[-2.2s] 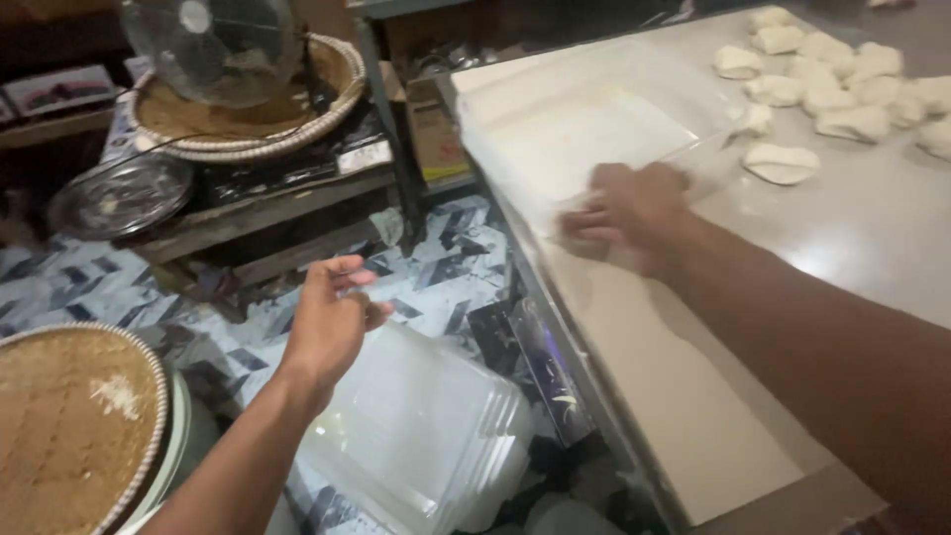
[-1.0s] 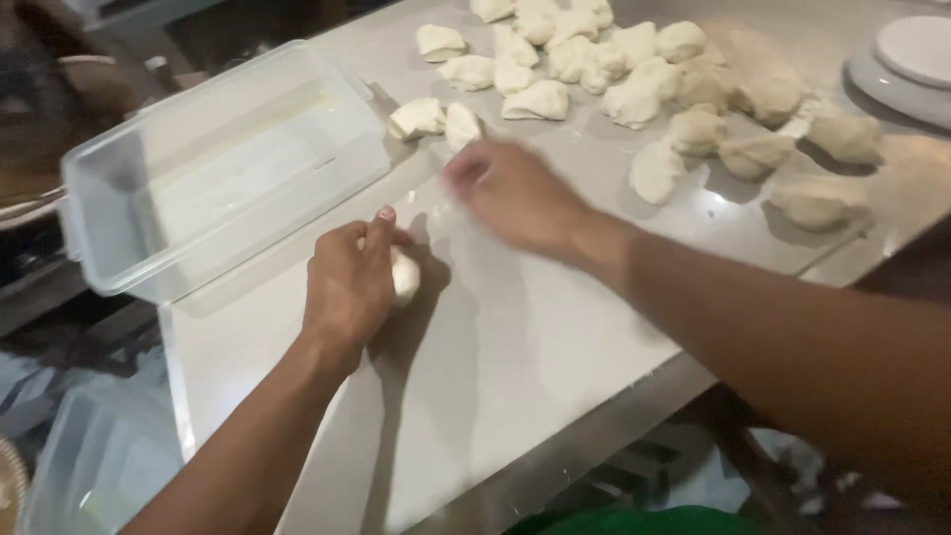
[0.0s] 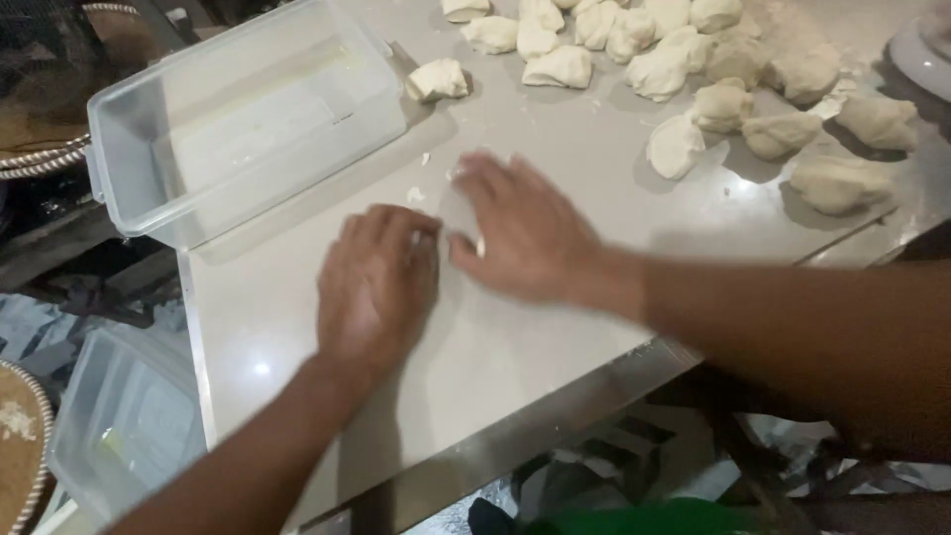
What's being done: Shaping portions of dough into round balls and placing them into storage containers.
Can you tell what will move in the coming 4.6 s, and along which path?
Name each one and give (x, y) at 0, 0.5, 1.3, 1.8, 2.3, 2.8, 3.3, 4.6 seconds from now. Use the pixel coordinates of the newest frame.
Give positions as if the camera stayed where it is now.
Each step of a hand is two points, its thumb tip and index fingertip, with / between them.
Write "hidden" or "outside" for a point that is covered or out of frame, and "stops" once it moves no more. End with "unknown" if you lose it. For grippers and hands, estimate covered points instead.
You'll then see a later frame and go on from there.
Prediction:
dough portion: (285, 383) (312, 384) (280, 353) (337, 269) (302, 310) (264, 355) (254, 324) (180, 234)
dough portion: (478, 245) (576, 275) (586, 252) (494, 231) (525, 240) (555, 248) (484, 215) (353, 121)
dough portion: (437, 80) (437, 80) (437, 80) (437, 80) (437, 80) (437, 80) (437, 80) (422, 94)
left hand: (423, 249)/(428, 227) (342, 371)/(329, 330) (314, 348)/(298, 327) (356, 266)/(349, 258) (404, 324)/(397, 311) (298, 336)/(281, 337) (288, 322)/(257, 315) (313, 189)/(327, 189)
right hand: (457, 240)/(466, 176) (556, 300)/(558, 229) (572, 280)/(568, 218) (474, 235)/(471, 165) (451, 318)/(438, 260) (531, 271)/(539, 211) (460, 239)/(478, 198) (428, 96)/(425, 75)

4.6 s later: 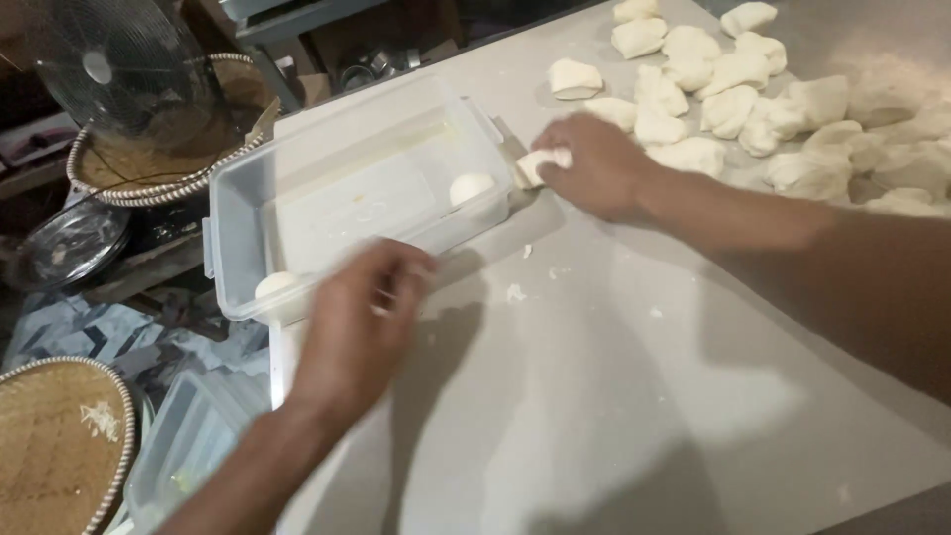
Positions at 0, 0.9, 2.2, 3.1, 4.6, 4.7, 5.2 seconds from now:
dough portion: (541, 165) (346, 420) (338, 533) hidden (459, 474) (437, 465) (334, 425)
dough portion: (688, 156) (669, 164) (688, 399) (652, 396) hidden hidden (626, 326)
left hand: (412, 277)/(425, 272) (383, 412)/(373, 391) (372, 509)/(362, 468) (458, 497)/(454, 449) (469, 448)/(472, 432) (474, 396)/(473, 378) (374, 435)/(320, 382)
right hand: (546, 165)/(545, 140) (655, 174)/(686, 168) (661, 429)/(672, 343) (623, 466)/(628, 376) (556, 423)/(541, 362) (522, 375)/(519, 327) (598, 382)/(643, 305)

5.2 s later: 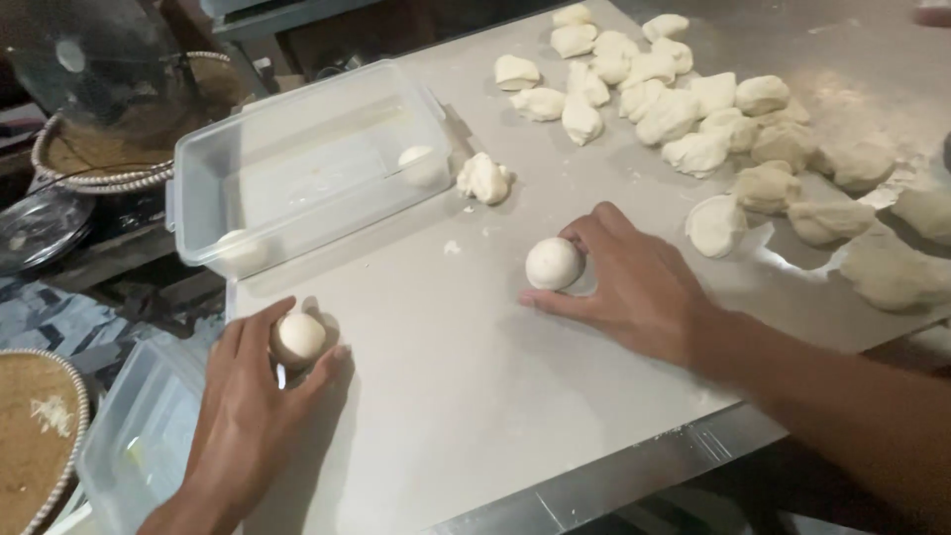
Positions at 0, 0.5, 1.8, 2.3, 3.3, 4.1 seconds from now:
dough portion: (300, 336) (301, 343) (236, 176) stops
dough portion: (553, 263) (551, 259) (395, 115) stops
dough portion: hidden (542, 135) (542, 135) (504, 207) hidden hidden
left hand: (336, 353)/(290, 310) (329, 329)/(303, 331) (292, 168)/(286, 146) (429, 256)/(431, 250) (462, 271)/(469, 251) (470, 291)/(469, 275)
right hand: (526, 304)/(569, 250) (530, 245)/(553, 241) (484, 146)/(505, 131) (475, 180)/(505, 163) (489, 270)/(498, 214) (503, 311)/(498, 258)

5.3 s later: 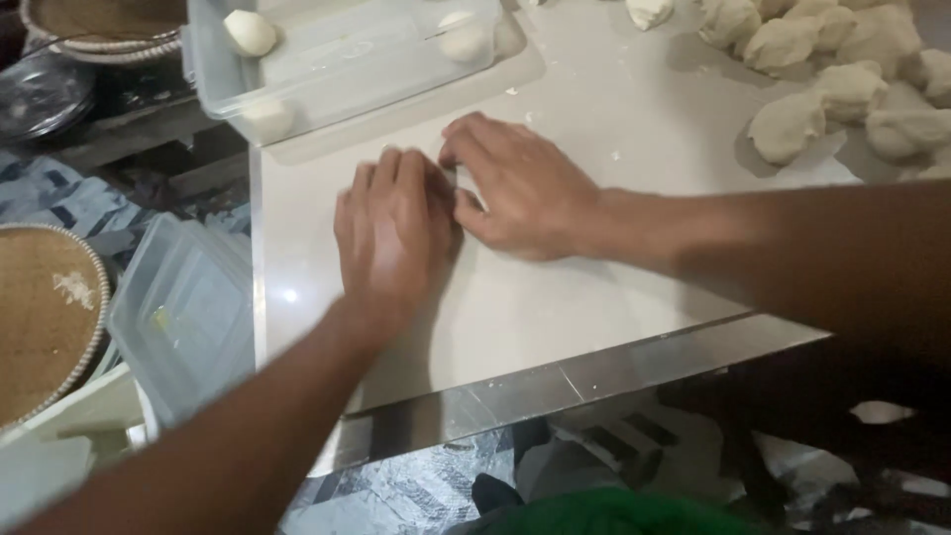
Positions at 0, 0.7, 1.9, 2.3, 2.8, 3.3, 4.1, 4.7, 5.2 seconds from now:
dough portion: hidden hidden (363, 183) (362, 194) (362, 208) (381, 203) (413, 195) (361, 181) outside
dough portion: hidden hidden (554, 140) (535, 237) (589, 165) (558, 155) (511, 141) (566, 142) outside
left hand: (437, 201)/(429, 193) (463, 251)/(452, 242) (399, 182)/(377, 173) (480, 238)/(479, 226) (397, 201)/(364, 188) (463, 176)/(443, 169) (446, 186)/(433, 177) (398, 172)/(368, 176) (329, 8)/outside
right hand: (458, 198)/(451, 157) (488, 246)/(475, 192) (531, 155)/(550, 88) (519, 233)/(516, 176) (569, 178)/(575, 120) (471, 164)/(469, 124) (502, 153)/(516, 102) (546, 142)/(565, 131) outside

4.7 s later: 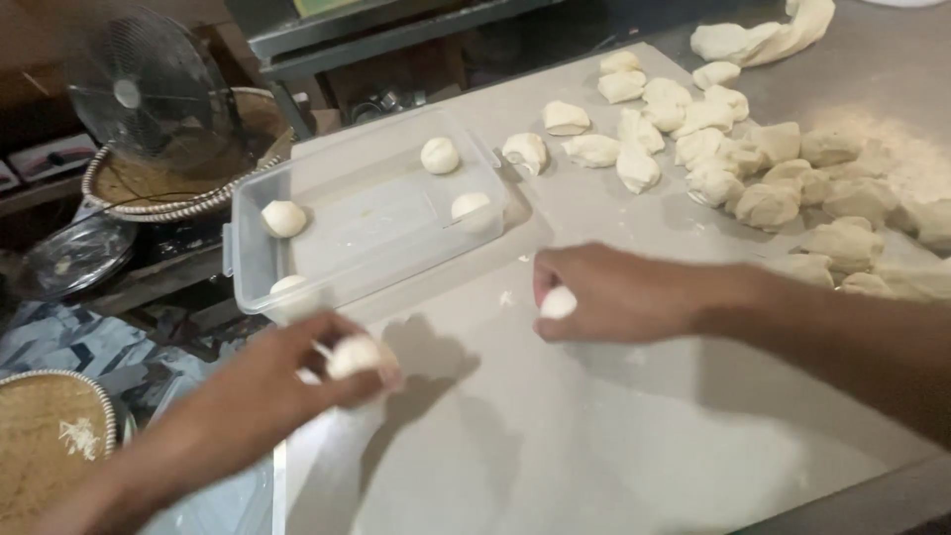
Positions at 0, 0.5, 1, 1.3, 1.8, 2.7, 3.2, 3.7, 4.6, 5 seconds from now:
dough portion: (357, 358) (317, 177) (342, 189) (333, 190) stops
dough portion: (559, 303) (392, 150) (389, 170) stops
dough portion: (799, 272) (799, 272) (799, 272) (799, 272) (793, 289) (659, 308) (324, 527) (329, 511) (338, 484) (338, 514)
dough portion: (844, 244) (844, 244) (844, 244) (844, 244) (844, 244) (807, 244) (666, 366) (626, 365) (560, 363) (571, 380)
left hand: (388, 371)/(362, 360) (331, 192)/(287, 176) (337, 209)/(325, 172) (356, 210)/(320, 162) (531, 320)/(538, 316) (675, 283)/(644, 323) (360, 514)/(360, 470) (409, 496)/(384, 431) (370, 494)/(345, 456) (429, 394)/(424, 388)
right hand: (535, 328)/(554, 307) (379, 173)/(393, 125) (379, 188)/(398, 152) (409, 146)/(426, 110) (807, 319)/(829, 284) (772, 280)/(791, 239) (671, 344)/(658, 344) (416, 462)/(411, 412) (532, 411)/(540, 337) (446, 430)/(442, 360)

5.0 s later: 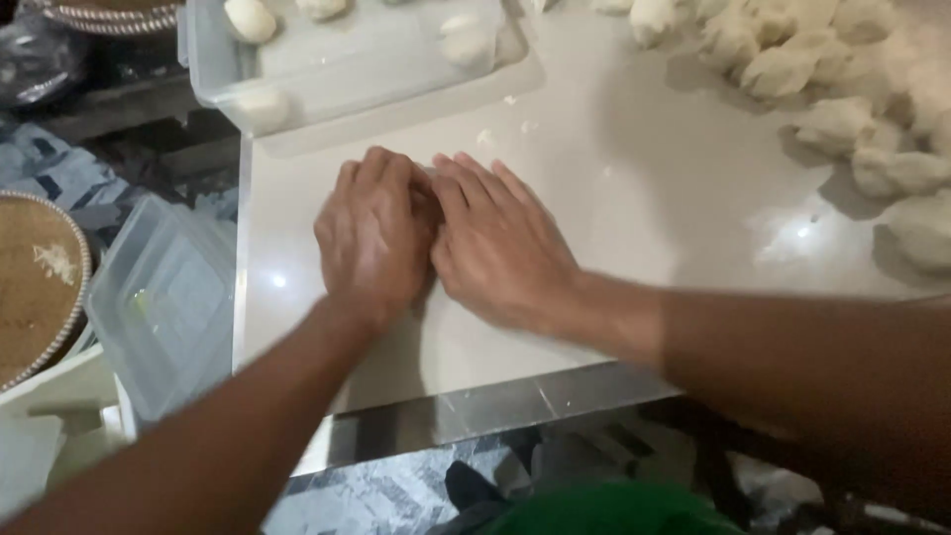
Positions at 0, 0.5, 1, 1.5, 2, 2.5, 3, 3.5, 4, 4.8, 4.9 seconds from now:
dough portion: (338, 286) (337, 315) (372, 177) hidden hidden hidden (385, 245) (361, 163) (341, 98) stops
dough portion: (568, 212) (580, 231) (542, 168) (543, 166) (545, 164) (549, 154) (554, 143) (483, 102) (423, 66) stops
dough portion: outside outside outside outside outside outside outside outside outside (401, 133) (398, 196)
dough portion: (652, 19) (652, 19) (652, 19) (652, 19) (652, 19) (652, 19) (652, 19) hidden hidden (556, 215) (591, 214)
left hand: (430, 197)/(425, 190) (369, 297)/(369, 280) (413, 175)/(377, 172) (472, 239)/(467, 221) (432, 180)/(395, 174) (469, 266)/(459, 253) (411, 242)/(381, 212) (349, 44)/(332, 44) (503, 83)/(506, 97) (433, 138)/(438, 144) (397, 213)/(413, 183)
right hand: (443, 232)/(445, 170) (559, 254)/(565, 191) (517, 185)/(527, 119) (492, 262)/(488, 196) (519, 183)/(525, 110) (504, 251)/(491, 217) (526, 165)/(539, 131) (374, 26)/(417, 22) (617, 14)/outside (490, 158)/(491, 147) (532, 164)/(540, 167)

